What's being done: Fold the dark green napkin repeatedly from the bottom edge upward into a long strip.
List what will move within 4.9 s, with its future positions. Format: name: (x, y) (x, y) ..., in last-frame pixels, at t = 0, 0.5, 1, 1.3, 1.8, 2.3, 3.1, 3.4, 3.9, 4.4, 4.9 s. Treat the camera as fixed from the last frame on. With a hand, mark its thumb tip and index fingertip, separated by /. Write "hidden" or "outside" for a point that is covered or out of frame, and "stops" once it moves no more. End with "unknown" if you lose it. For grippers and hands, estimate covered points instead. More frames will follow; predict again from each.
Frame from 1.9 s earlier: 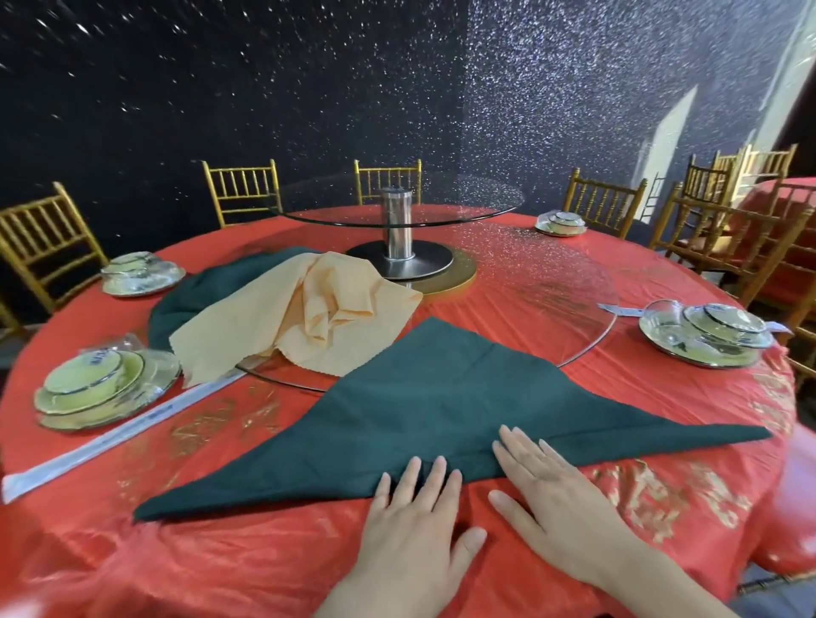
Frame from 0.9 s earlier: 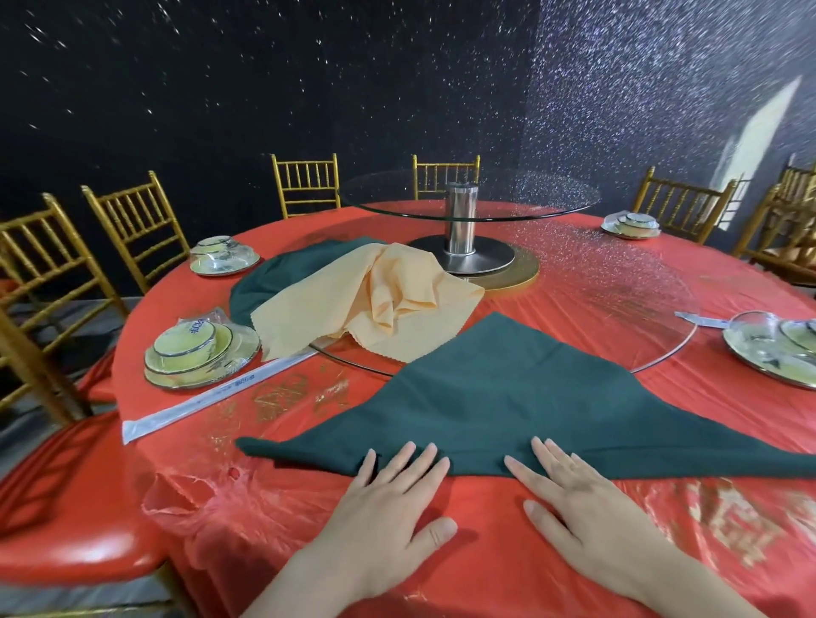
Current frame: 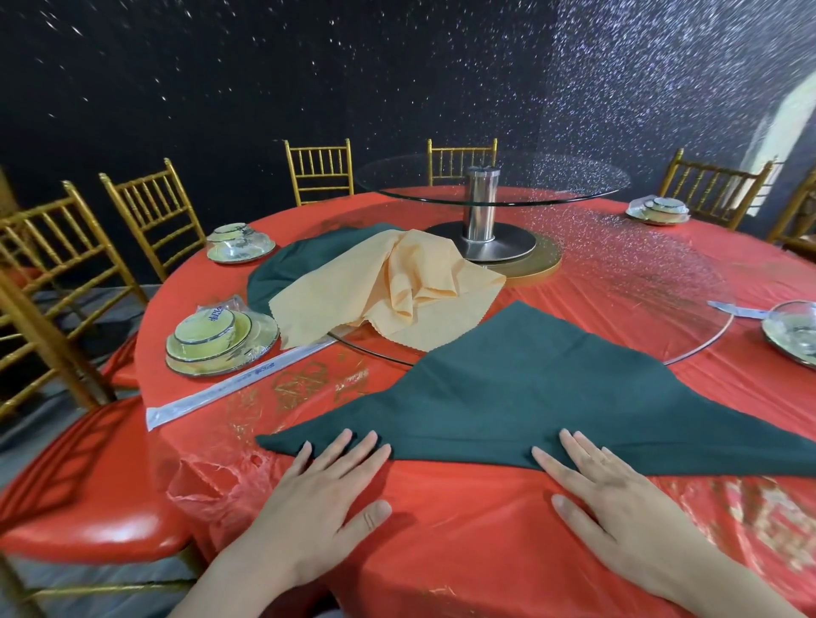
dark green napkin: (525, 398) (535, 399) (544, 400) (539, 399) (548, 406) (546, 407) (540, 404) (539, 401) (540, 401) (551, 405) (552, 408)
left hand: (390, 506)/(393, 434) (468, 497)/(448, 418) (509, 476)/(510, 482) (504, 475)/(506, 466) (509, 471)/(505, 480) (500, 432)/(508, 413) (627, 519)/(603, 496) (625, 512)/(595, 485) (625, 498)/(593, 495) (642, 508)/(622, 430) (591, 540)/(539, 432)
right hand: (582, 510)/(528, 444) (580, 505)/(527, 439) (590, 494)/(541, 433) (630, 456)/(608, 470) (638, 479)/(631, 488) (619, 471)/(635, 464) (688, 503)/(655, 442) (735, 505)/(697, 444) outside/(776, 441) (664, 491)/(624, 426) (657, 493)/(614, 420)

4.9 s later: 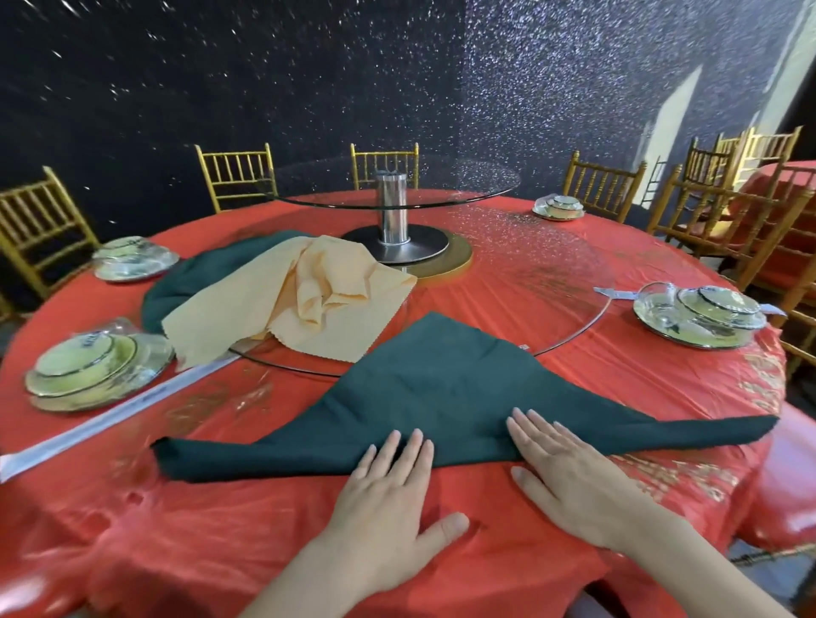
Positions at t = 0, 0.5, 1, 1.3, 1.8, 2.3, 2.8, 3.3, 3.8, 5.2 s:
dark green napkin: (440, 401) (435, 402) (431, 401) (429, 404) (439, 401) (441, 400) (438, 386) stops
left hand: (466, 522)/(434, 425) (430, 518)/(410, 431) (322, 515)/(329, 443) (271, 501)/(292, 438) (415, 460)/(410, 446) (401, 453)/(407, 452) (400, 408)/(416, 392) (496, 476)/(472, 458) (494, 442)/(465, 447) (447, 478)/(425, 447)
right hand: (524, 468)/(502, 405) (454, 480)/(436, 425) (465, 484)/(435, 422) (451, 481)/(433, 421) (453, 480)/(430, 421) (515, 455)/(510, 461) (502, 434)/(496, 436) (516, 415)/(505, 422) (571, 412)/(548, 384) (492, 435)/(485, 392)

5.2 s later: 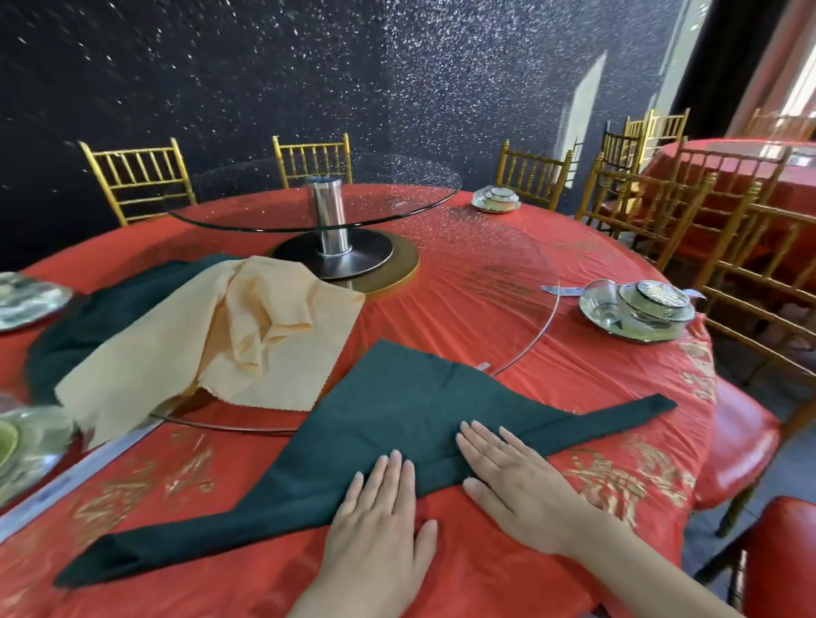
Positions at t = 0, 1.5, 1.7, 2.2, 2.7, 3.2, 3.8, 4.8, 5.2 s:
left hand: (424, 531)/(396, 492) (200, 587)/(192, 493) (175, 592)/(176, 491) (379, 504)/(381, 458) (370, 493)/(380, 480) (378, 476)/(391, 450) (451, 513)/(426, 488) (494, 473)/(460, 467) (495, 470)/(461, 468)
right hand: (470, 485)/(454, 425) (426, 492)/(415, 456) (425, 491)/(414, 459) (431, 507)/(410, 442) (472, 477)/(462, 478) (456, 447)/(458, 459) (495, 466)/(471, 417) (545, 433)/(518, 398) (582, 402)/(566, 374)

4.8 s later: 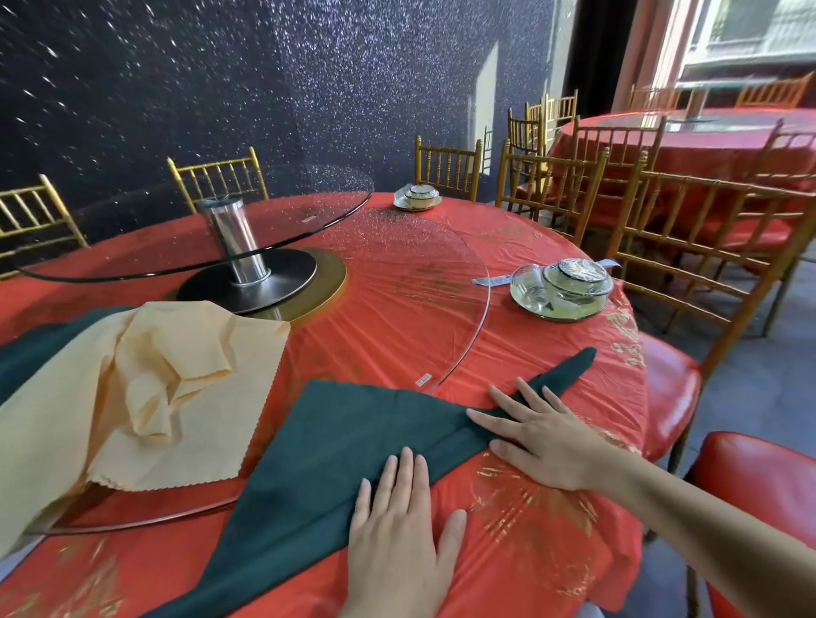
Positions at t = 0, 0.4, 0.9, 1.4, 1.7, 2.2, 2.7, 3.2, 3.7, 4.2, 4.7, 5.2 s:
dark green napkin: (344, 465) (344, 460) (343, 457) (343, 463) (343, 470) (334, 480) (322, 491) (326, 492) (333, 487) (340, 480) (348, 481) (368, 500)
left hand: (451, 496)/(418, 493) (452, 492)/(420, 493) (453, 514)/(419, 492) (399, 536)/(368, 531) (368, 546)/(342, 551) outside/(268, 516) outside/(139, 591) outside outside (315, 589)/(309, 565) (292, 577)/(288, 599) (298, 555)/(322, 512)
right hand: (495, 440)/(464, 405) (527, 395)/(508, 368) (463, 445)/(446, 395) (446, 465)/(440, 442) (439, 495)/(416, 430) (377, 524)/(373, 502) (383, 556)/(354, 477) (385, 565)/(353, 479) (388, 569)/(350, 479) (391, 565)/(354, 475) (451, 483)/(439, 485) (445, 481)/(445, 482)

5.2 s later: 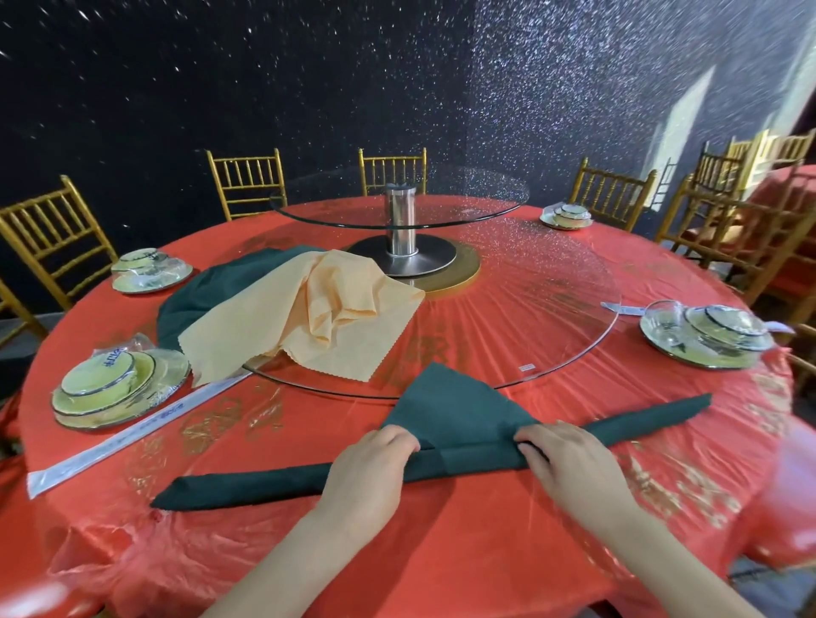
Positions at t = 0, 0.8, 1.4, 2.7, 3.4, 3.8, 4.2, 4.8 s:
left hand: (398, 445)/(421, 427) (513, 472)/(492, 461) (557, 481)/(543, 423) (547, 483)/(523, 474) (482, 501)/(448, 425) (426, 495)/(418, 427) (353, 511)/(346, 432) (279, 520)/(274, 445)
right hand: (524, 446)/(523, 449) (550, 462)/(531, 415) (565, 454)/(553, 412) (564, 449)/(542, 404) (519, 463)/(500, 411) (466, 468)/(457, 437) (475, 479)/(456, 430) (478, 481)/(456, 429)

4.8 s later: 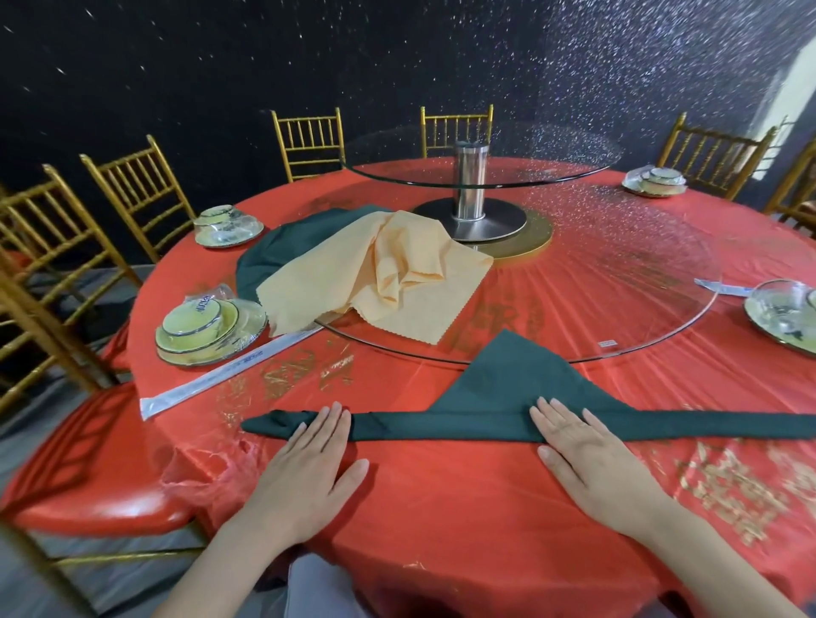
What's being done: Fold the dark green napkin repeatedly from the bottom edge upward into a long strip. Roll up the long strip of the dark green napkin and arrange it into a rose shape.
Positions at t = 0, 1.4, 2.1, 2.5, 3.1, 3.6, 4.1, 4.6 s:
dark green napkin: (516, 400) (596, 411) (640, 408) (636, 420) (622, 422) (619, 418) (624, 417) (627, 418)
left hand: (360, 465)/(348, 397) (567, 465)/(548, 471) (510, 502)/(527, 494) (427, 457)/(460, 472) (406, 456)/(443, 469) (444, 462)/(440, 465) (468, 462)/(466, 452) (462, 457)/(474, 462)
right hand: (557, 453)/(528, 399) (672, 469)/(648, 450) (639, 450)/(630, 434) (511, 494)/(519, 473) (419, 490)/(433, 499) (457, 482)/(462, 505) (440, 491)/(460, 499) (472, 477)/(483, 480)

